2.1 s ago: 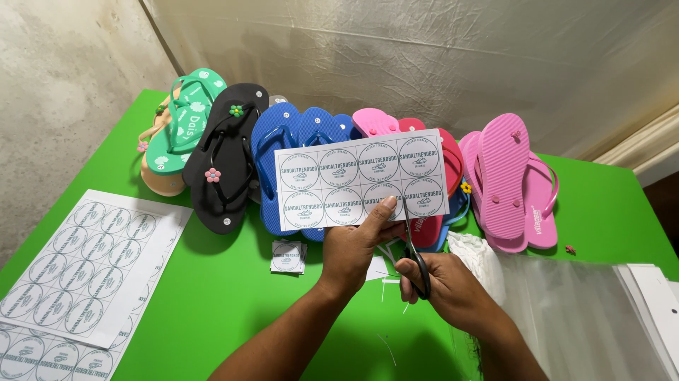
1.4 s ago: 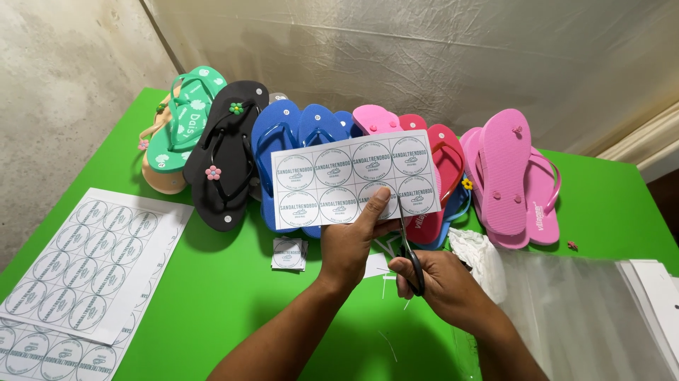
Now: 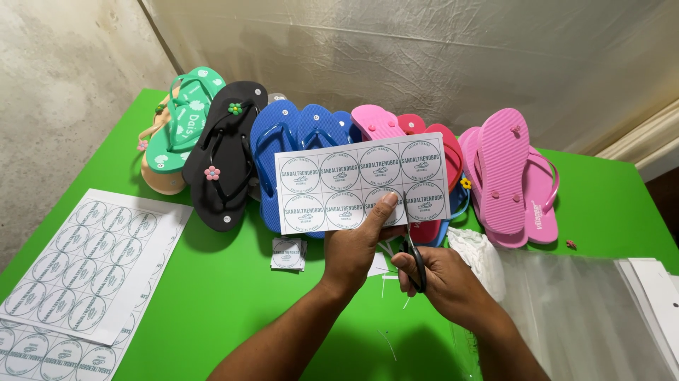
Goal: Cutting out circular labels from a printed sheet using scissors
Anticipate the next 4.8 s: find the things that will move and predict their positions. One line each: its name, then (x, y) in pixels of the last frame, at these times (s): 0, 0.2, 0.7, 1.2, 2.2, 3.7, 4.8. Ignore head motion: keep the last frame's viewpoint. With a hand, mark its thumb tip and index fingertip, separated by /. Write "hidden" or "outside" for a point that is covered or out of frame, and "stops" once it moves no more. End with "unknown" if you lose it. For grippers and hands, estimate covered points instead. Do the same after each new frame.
printed sheet of round labels: (361, 183) (361, 184) (361, 184) (359, 185) (369, 189) (368, 190) (379, 196)
left hand: (392, 198)/(383, 179) (393, 199)/(385, 181) (392, 198)/(387, 182) (392, 199)/(385, 180) (401, 205)/(394, 187) (397, 203)/(388, 185) (407, 210)/(398, 193)
right hand: (394, 254)/(404, 291) (394, 254)/(404, 290) (396, 255)/(405, 289) (394, 255)/(405, 291) (400, 250)/(406, 288) (395, 251)/(406, 286) (407, 247)/(410, 286)

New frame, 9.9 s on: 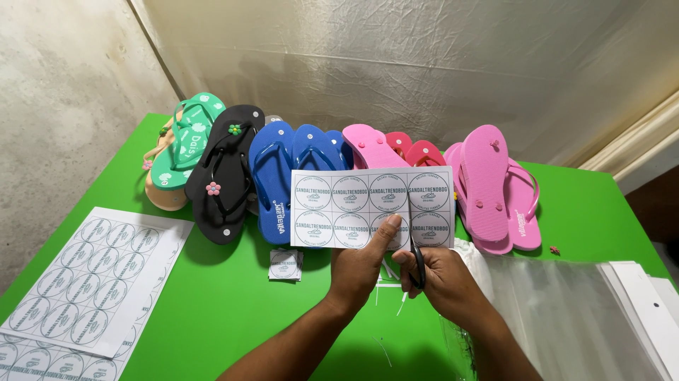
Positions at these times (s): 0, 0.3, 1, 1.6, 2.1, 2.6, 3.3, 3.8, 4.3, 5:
black-handled scissors: (415, 246) (426, 242) (399, 270) (399, 275) (403, 285) (398, 283) (398, 275) (397, 273) stops
printed sheet of round labels: (371, 208) (383, 202) (373, 229) (359, 253) (350, 252) (357, 267) stops
left hand: (396, 219)/(387, 201) (315, 207)/(337, 239) (360, 214)/(362, 200) (362, 223)/(362, 230) (351, 222)/(351, 228) (368, 235)/(360, 247) (375, 238)/(369, 249) (372, 236)/(367, 248) stops
right hand: (396, 252)/(404, 289) (408, 246)/(412, 284) (386, 286)/(404, 306) (390, 285)/(398, 317) (404, 304)/(403, 330) (397, 301)/(405, 331) (394, 290)/(397, 317) (391, 288)/(398, 315) (389, 285)/(397, 317) (385, 285)/(399, 317)

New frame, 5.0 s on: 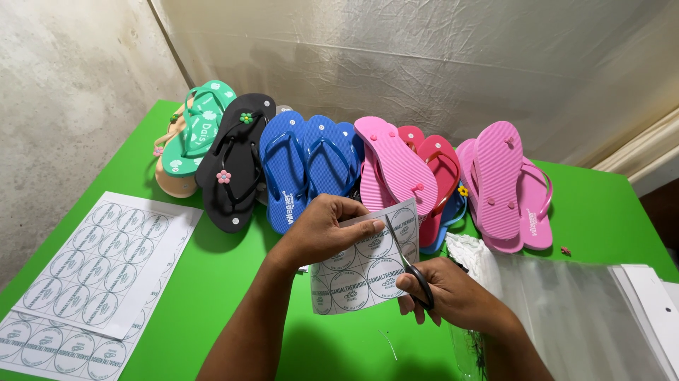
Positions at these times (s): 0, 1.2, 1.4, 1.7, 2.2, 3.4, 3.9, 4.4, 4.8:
black-handled scissors: (406, 265) (409, 265) (409, 266) (407, 262) (406, 261) (501, 222) (508, 221) (520, 219) (535, 220)
printed sheet of round labels: (365, 261) (367, 269) (368, 269) (367, 268) (365, 267) (349, 318) stops
two-label paper strip: hidden hidden hidden hidden hidden (410, 278) (412, 283) (431, 235) (428, 224)
left hand: (382, 225)/(378, 238) (390, 235)/(372, 249) (390, 235)/(376, 248) (389, 233)/(377, 248) (389, 233)/(378, 247) (385, 306)/(377, 292) (410, 287)/(387, 257) (406, 227)/(395, 226) (397, 212)/(385, 214)
right hand: (394, 279)/(407, 312) (396, 278)/(421, 302) (398, 278)/(419, 304) (396, 278)/(418, 305) (394, 277)/(414, 302) (509, 229)/(464, 262) (512, 228)/(467, 262) (492, 223)/(465, 240) (466, 221)/(494, 215)

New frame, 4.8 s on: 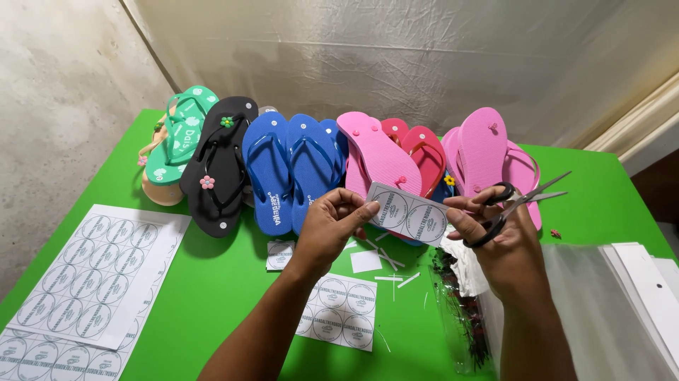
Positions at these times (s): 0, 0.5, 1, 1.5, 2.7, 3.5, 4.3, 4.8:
black-handled scissors: (511, 204) (507, 206) (517, 205) (526, 205) (404, 250) (406, 249) (405, 247) (404, 244)
two-label paper strip: (407, 215) (410, 210) (415, 215) (407, 210) (386, 194) stops
left hand: (377, 206)/(367, 207) (368, 191)/(373, 196) (404, 223)/(401, 219) (397, 217)/(395, 213) (377, 203)/(382, 194) stops
right hand: (444, 210)/(473, 202) (456, 214)/(486, 202) (463, 205)/(492, 197) (479, 195)/(493, 196) (395, 258)/(392, 289) (393, 255)/(391, 289) stops

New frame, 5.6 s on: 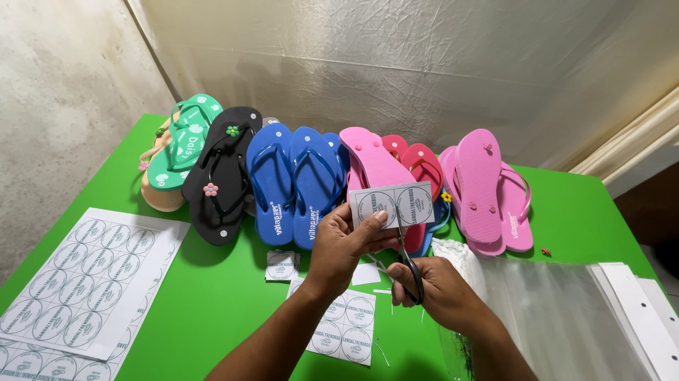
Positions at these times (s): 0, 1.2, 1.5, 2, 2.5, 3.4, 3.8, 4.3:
two-label paper strip: (393, 207) (392, 219) (392, 219) (391, 218) (390, 218) (392, 225) stops
left hand: (383, 216)/(386, 207) (384, 215)/(383, 216) (383, 215)/(382, 214) (383, 215)/(382, 214) (382, 214)/(380, 212) (385, 215)/(376, 220) stops

